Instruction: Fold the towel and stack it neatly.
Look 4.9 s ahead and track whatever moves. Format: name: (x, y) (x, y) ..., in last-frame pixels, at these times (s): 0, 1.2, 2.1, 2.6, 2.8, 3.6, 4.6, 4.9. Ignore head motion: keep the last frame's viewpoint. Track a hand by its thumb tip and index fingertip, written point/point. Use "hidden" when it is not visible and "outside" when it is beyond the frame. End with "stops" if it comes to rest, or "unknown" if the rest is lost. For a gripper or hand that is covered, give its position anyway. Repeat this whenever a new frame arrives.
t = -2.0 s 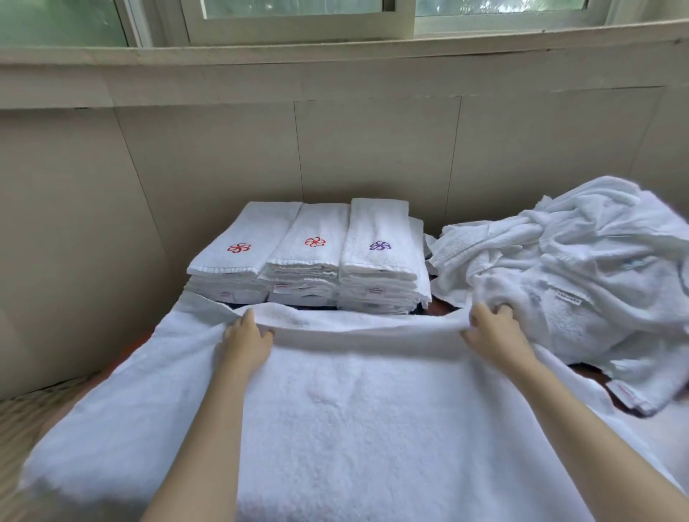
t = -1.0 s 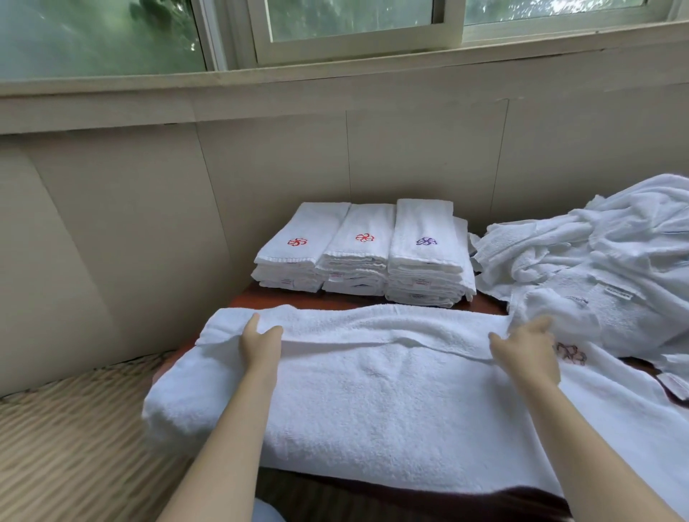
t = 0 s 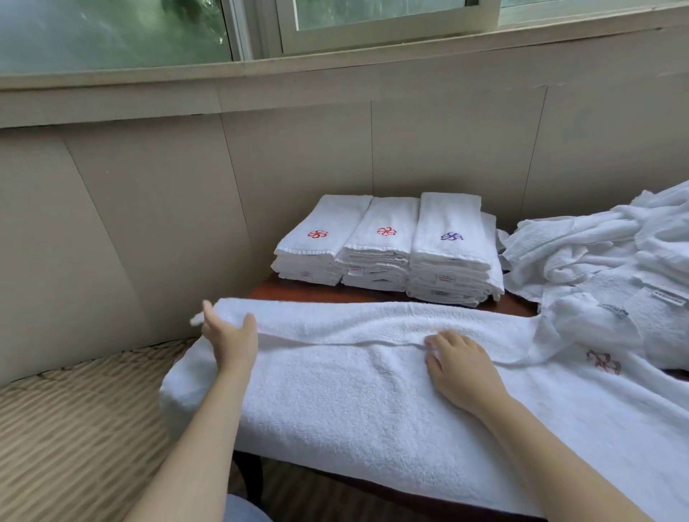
white towel with red flower emblem: (393, 387) (394, 391) (419, 402) (392, 390) (397, 386) (420, 392) (435, 390) (422, 391)
left hand: (243, 320)/(202, 303) (270, 327)/(262, 306) (431, 335)/(423, 326) (520, 367)/(527, 349) (524, 371)/(528, 348) (541, 387)/(536, 355) (566, 423)/(555, 366) (551, 413)/(543, 365)
right hand: (427, 348)/(423, 335) (446, 364)/(433, 359) (528, 356)/(536, 375) (656, 348)/(647, 353) (655, 396)/(651, 383) outside outside outside

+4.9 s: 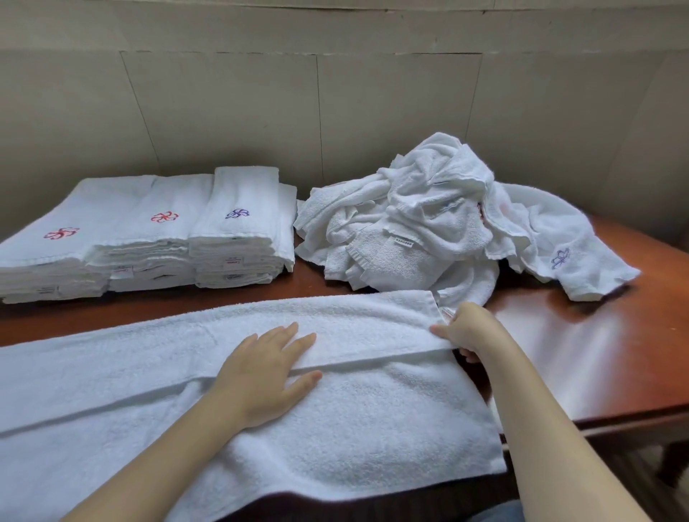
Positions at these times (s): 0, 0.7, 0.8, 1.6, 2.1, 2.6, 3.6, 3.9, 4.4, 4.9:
white towel with red flower emblem: (199, 393) (208, 411) (208, 409) (188, 421) (180, 411) (176, 405) (146, 420) (159, 420) (180, 358) (154, 362)
left hand: (318, 369)/(316, 325) (140, 381)/(148, 345) (97, 378)/(107, 345) outside outside outside (63, 413)/(78, 385) outside/(124, 465) outside outside
right hand: (431, 328)/(456, 337) (323, 331)/(331, 306) (324, 331)/(330, 306) (117, 408)/(121, 381) (148, 386)/(145, 363) (175, 382)/(188, 339) outside/(114, 475) (168, 484)/(162, 462) (242, 310)/(247, 316) (165, 332)/(173, 334)

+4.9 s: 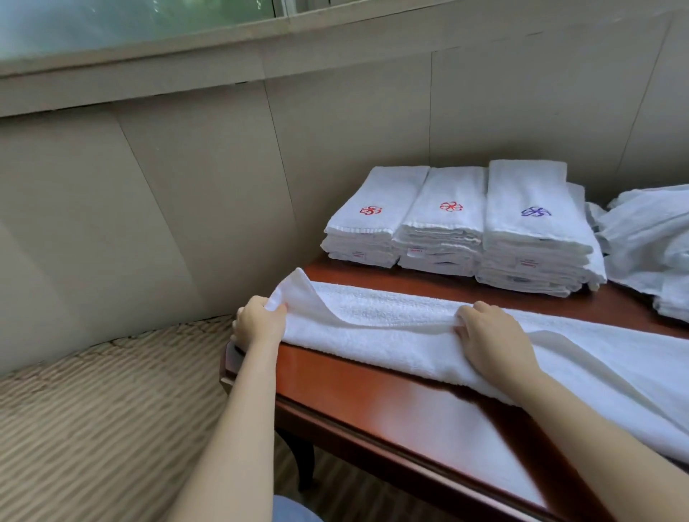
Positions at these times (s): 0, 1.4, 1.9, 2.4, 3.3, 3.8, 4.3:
white towel with red flower emblem: (452, 344) (458, 344) (507, 357) (487, 349) (498, 350) (476, 344) (460, 344)
left hand: (276, 301)/(274, 312) (391, 296)/(393, 284) (534, 313)/(538, 313) (570, 321)/(573, 329) (501, 310)/(488, 310) (356, 292)/(349, 292) (317, 294)/(299, 290)
right hand: (463, 319)/(467, 323) (475, 319)/(473, 299) outside outside (620, 338)/(630, 341) (487, 323)/(491, 336) (469, 321)/(460, 309)

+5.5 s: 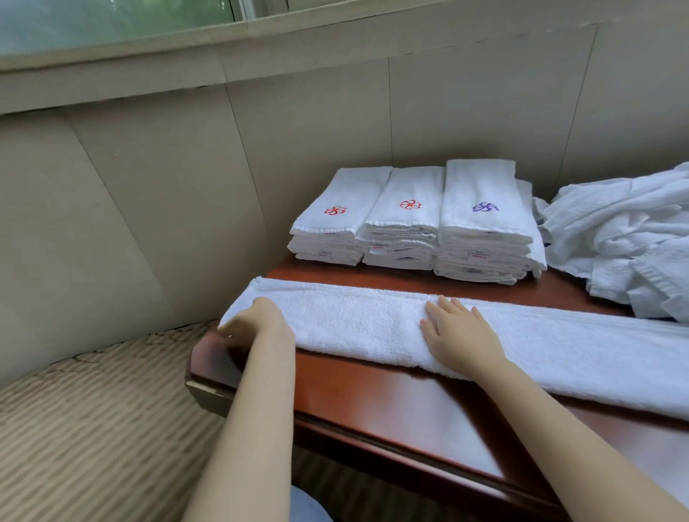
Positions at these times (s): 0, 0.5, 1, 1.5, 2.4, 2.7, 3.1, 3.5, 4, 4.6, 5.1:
white towel with red flower emblem: (431, 334) (448, 333) (553, 344) (550, 332) (500, 333) (514, 331) (522, 338) (529, 337) (512, 331) (491, 332) (548, 331)
left hand: (241, 317)/(234, 325) (380, 239)/(365, 216) (467, 281)/(465, 277) (437, 281)/(427, 305) (393, 294)/(371, 293) (403, 293)/(379, 289) (419, 298)/(397, 292) (422, 298)/(406, 277) (405, 289)/(414, 272) (409, 308)/(395, 309) (533, 326)/(541, 283)
right hand: (425, 317)/(426, 310) (503, 280)/(477, 297) (668, 300)/(625, 300) (661, 292)/(652, 290) (634, 335)/(630, 333) (672, 315)/(668, 318) (683, 366)/outside outside (672, 351)/(688, 345) (580, 337)/(577, 319) (592, 248)/(542, 280)

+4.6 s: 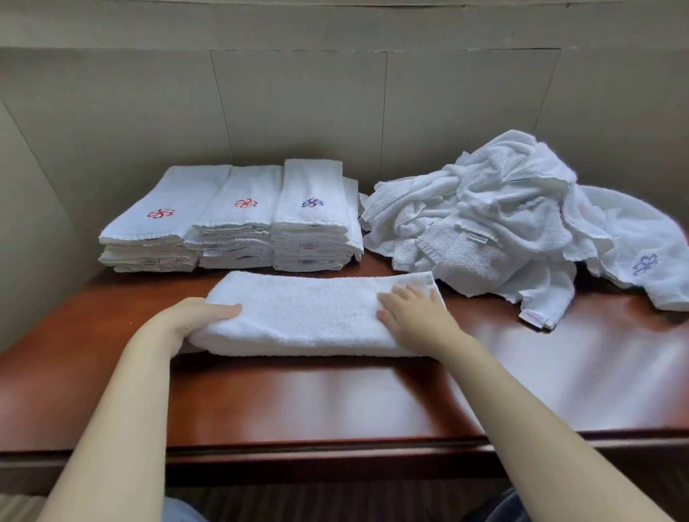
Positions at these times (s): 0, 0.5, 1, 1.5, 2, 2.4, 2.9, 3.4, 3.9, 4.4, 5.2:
white towel with red flower emblem: (318, 314) (342, 305) (349, 309) (321, 296) (312, 346) (313, 345) (316, 341) (320, 337) (319, 339) (330, 331) (329, 344)
left hand: (240, 307)/(230, 310) (320, 303)/(333, 265) (289, 282)/(285, 211) (266, 305)/(286, 300) (251, 339)/(236, 350) (247, 334)/(235, 342) (258, 331)/(211, 337) (247, 323)/(230, 333) (252, 338)/(239, 355) (251, 338)/(242, 331) (257, 361)/(251, 355)
right hand: (379, 305)/(380, 291) (365, 233)/(340, 263) (331, 279)/(322, 261) (404, 176)/(420, 179) (407, 291)/(420, 279) (369, 345)/(321, 324) (377, 328)/(336, 296) (381, 324)/(354, 295) (416, 312)/(396, 272) (438, 292)/(427, 275) (305, 331)/(304, 303)

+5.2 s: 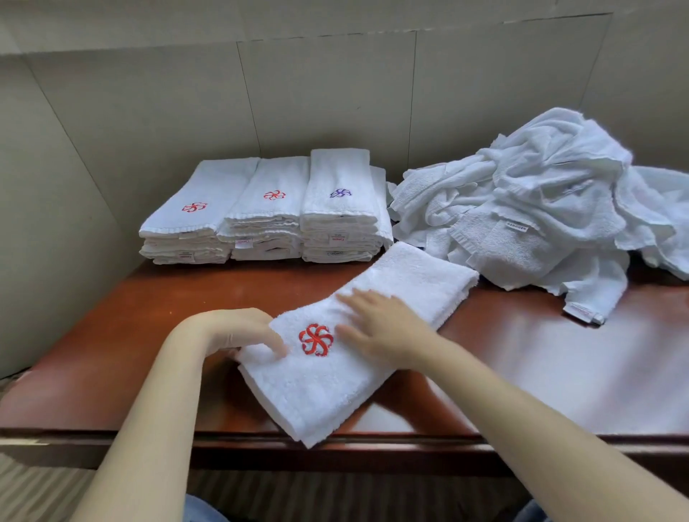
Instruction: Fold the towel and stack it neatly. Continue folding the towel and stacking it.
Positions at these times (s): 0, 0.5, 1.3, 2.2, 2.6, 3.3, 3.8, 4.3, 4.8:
white towel with red flower emblem: (361, 336) (356, 338) (371, 356) (269, 267) (129, 85) (212, 191) (210, 193) (198, 181) (182, 172)
left hand: (291, 351)/(284, 345) (309, 325)/(293, 346) (376, 298)/(371, 306) (244, 153)/(240, 139) outside (197, 177)/(198, 189) (195, 177)/(190, 189) (186, 198)/(183, 205) (165, 209)/(148, 215)
right hand: (337, 323)/(336, 295) (381, 280)/(393, 261) (437, 280)/(463, 272) (315, 178)/(307, 156) (177, 13)/(167, 6) (249, 172)/(250, 169) (241, 172)/(247, 153) (233, 176)/(243, 151) (205, 223)/(214, 201)

